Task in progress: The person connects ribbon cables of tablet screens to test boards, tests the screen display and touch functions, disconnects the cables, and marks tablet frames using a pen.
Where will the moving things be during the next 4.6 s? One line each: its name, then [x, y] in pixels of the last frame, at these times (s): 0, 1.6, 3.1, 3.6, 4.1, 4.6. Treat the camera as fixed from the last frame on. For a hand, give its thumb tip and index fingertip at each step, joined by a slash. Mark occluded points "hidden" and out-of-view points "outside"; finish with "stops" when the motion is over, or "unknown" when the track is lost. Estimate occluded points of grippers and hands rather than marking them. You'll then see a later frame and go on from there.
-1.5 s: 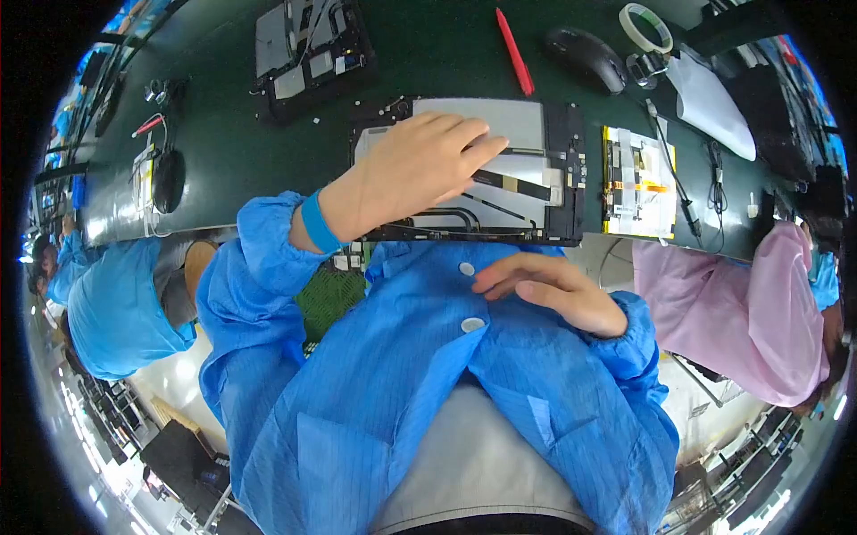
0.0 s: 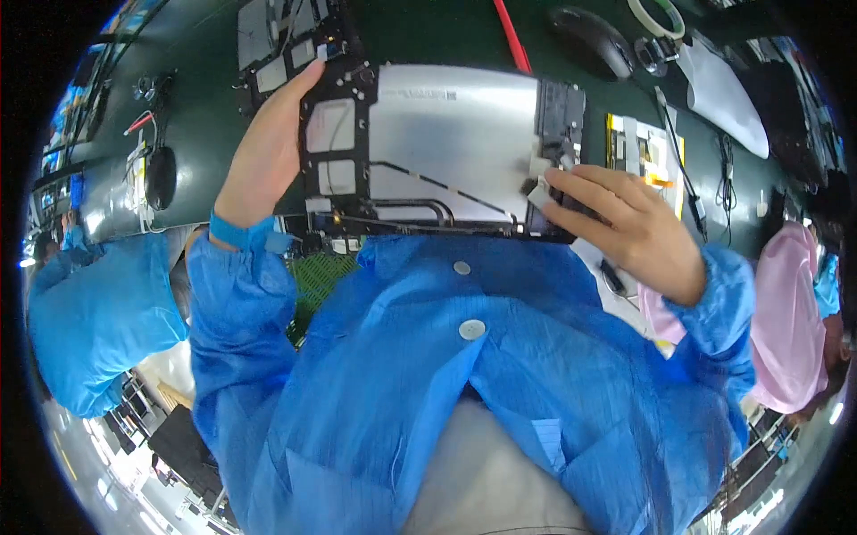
tablet screen with ribbon cables: [442, 150] [450, 166] [437, 163] stops
left hand: [311, 82]/[335, 67] [549, 270]/[592, 227] [591, 164]/[592, 159] [593, 184]/[594, 174] [587, 180]/[588, 169] [587, 180]/[577, 170]
right hand: [595, 230]/[562, 205] [641, 166]/[643, 152] [636, 200]/[655, 171] [629, 193]/[631, 181] [640, 192]/[652, 166] [634, 193]/[633, 178]

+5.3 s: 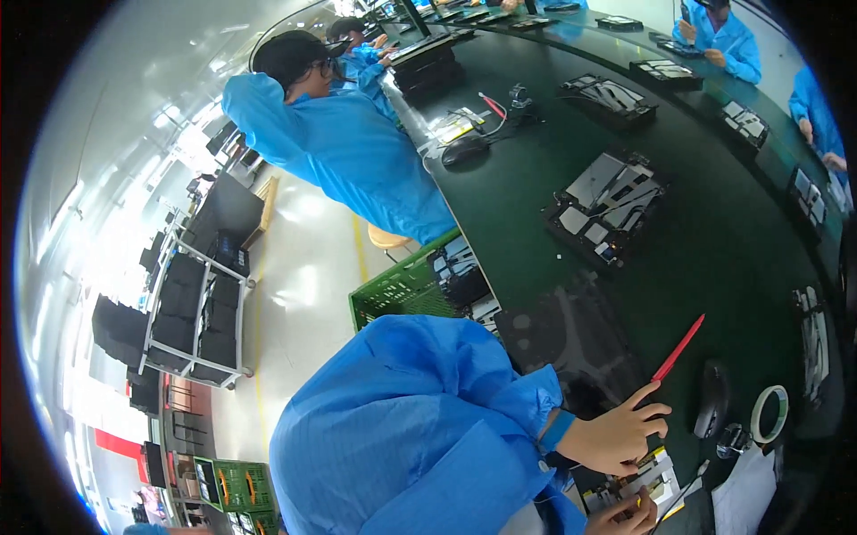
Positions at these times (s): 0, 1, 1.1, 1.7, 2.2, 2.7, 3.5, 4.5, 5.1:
left hand: [634, 471]/[631, 465] [631, 463]/[629, 456] [630, 456]/[625, 448] [625, 454]/[620, 446] [636, 465]/[635, 456] [640, 467]/[643, 457] [645, 461]/[658, 457] [620, 475]/[625, 469] [623, 477]/[624, 469]
right hand: [646, 494]/[649, 492] [629, 501]/[640, 496] [628, 503]/[639, 498] unknown

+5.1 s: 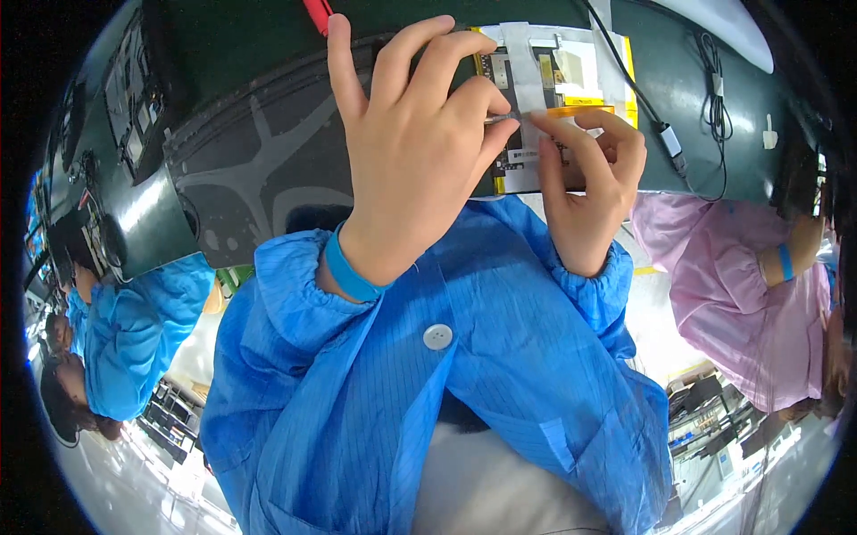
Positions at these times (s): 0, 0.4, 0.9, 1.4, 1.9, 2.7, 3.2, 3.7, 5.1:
tablet screen with ribbon cables: [305, 154] [305, 154] [305, 154] [305, 154] [305, 154] [274, 180] [272, 174] [259, 191] [201, 201]
left hand: [503, 117]/[484, 112] [497, 121]/[478, 114] [491, 122]/[482, 114] [413, 156]/[387, 74] [165, 129]/[173, 108] [133, 143]/[168, 119] [168, 200]/[164, 170] [189, 230]/[169, 186] [159, 260]/[160, 252]
right hand: [546, 147]/[545, 121] [543, 152]/[533, 122] [538, 159]/[528, 118] [605, 89]/[586, 49] [621, 82]/[592, 48] [619, 74]/[601, 48] [459, 185]/[447, 137] [338, 285]/[301, 266] [420, 136]/[383, 111]

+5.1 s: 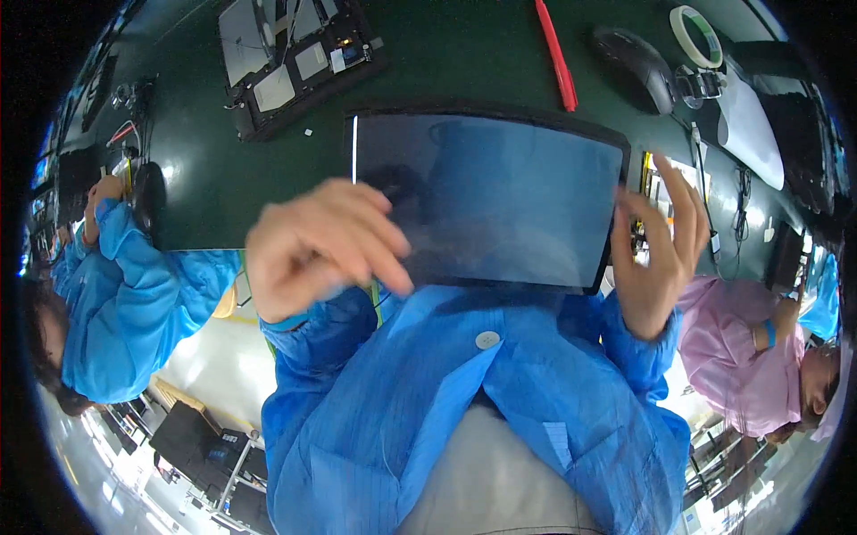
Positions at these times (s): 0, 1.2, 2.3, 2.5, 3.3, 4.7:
tablet screen with ribbon cables: [489, 198] [479, 187] [495, 199] [484, 186] [466, 186] [481, 196]
clear protective film: [489, 198] hidden [419, 253] [433, 235] [547, 247] hidden
left hand: [354, 235]/[362, 227] [356, 148]/[338, 97] [330, 133]/[335, 127] [333, 126]/[339, 112] [329, 184]/[332, 143] [381, 251]/[426, 182]
right hand: [624, 217]/[624, 198] [574, 250]/[564, 232] [474, 357]/[451, 315] [497, 331]/[478, 291] [636, 258]/[638, 251] [672, 346]/[700, 220]

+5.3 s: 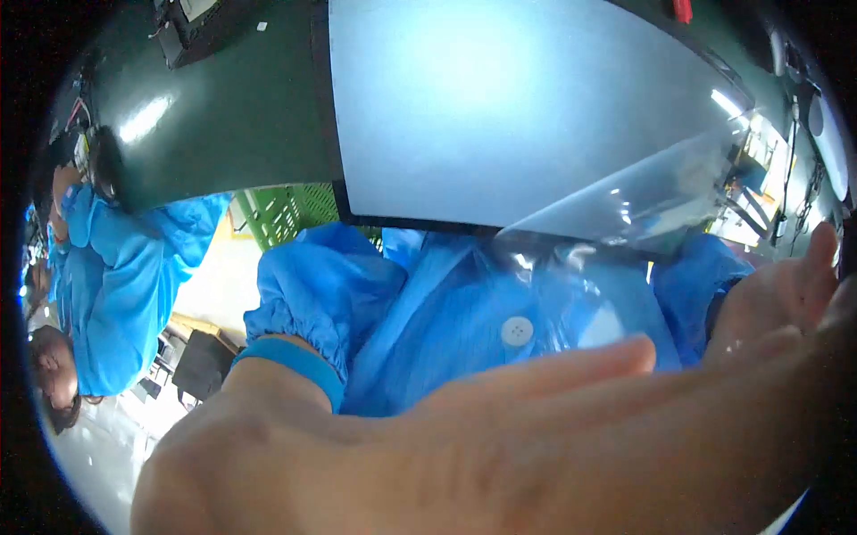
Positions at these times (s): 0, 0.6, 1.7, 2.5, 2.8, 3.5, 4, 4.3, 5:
tablet screen with ribbon cables: [516, 120] [516, 120] [516, 120] [516, 120] [544, 108] [537, 98] [538, 94] [541, 99] [537, 85]
clear protective film: [609, 254] [621, 334] [566, 204] [475, 206] [550, 244] [583, 298] [665, 240] [655, 250] [657, 223]
left hand: [191, 452]/[220, 463] [244, 507]/[293, 516] [329, 215]/[222, 127] [366, 128]/outside [407, 26]/outside [311, 141]/[290, 23] [326, 140]/[255, 25] [268, 105]/[225, 24] [305, 69]/[280, 5]
right hand: [735, 313]/[781, 244] [736, 333]/[767, 369] [605, 268]/[624, 256] [604, 372]/[587, 347] [618, 375]/[605, 351] [729, 240]/[733, 228] [774, 224]/[766, 213] [784, 229]/[775, 222] [766, 186]/[760, 173]

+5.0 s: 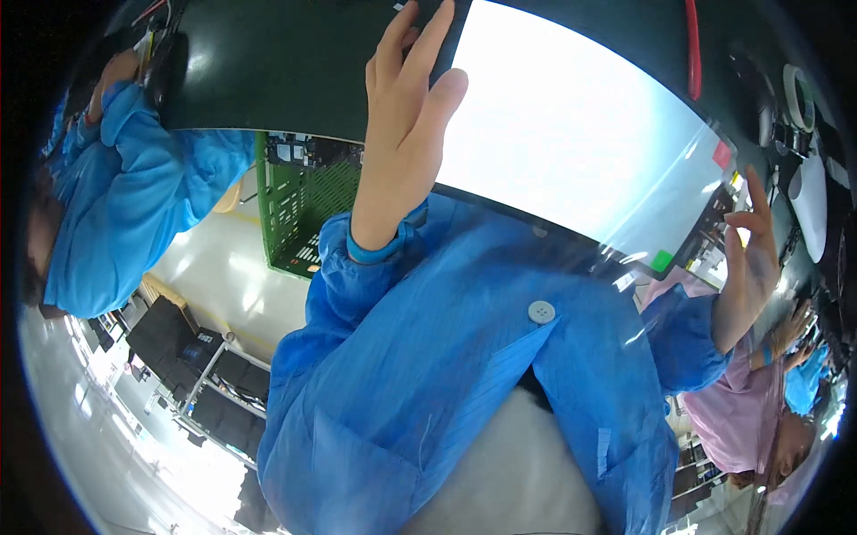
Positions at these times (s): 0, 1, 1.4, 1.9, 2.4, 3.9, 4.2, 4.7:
tablet screen with ribbon cables: [578, 134] [582, 140] [582, 140] [560, 133] [560, 125] stops
clear protective film: [649, 254] [582, 164] [567, 160] [401, 93] [543, 115] [714, 329] [707, 293] [721, 287]
left hand: [463, 61]/[441, 6] [486, 142]/[467, 84] [475, 121]/[467, 26] [283, 87]/[269, 37] [458, 111]/[482, 79] [621, 222]/[654, 220] [664, 280]/[668, 271] [661, 292]/[658, 287]
right hand: [736, 228]/[733, 221] [687, 231]/[701, 201] [703, 321]/[719, 255] [661, 291]/[667, 258] [641, 291]/[630, 281] [725, 348]/[686, 303] [717, 286]/[695, 236] [723, 258]/[718, 235]

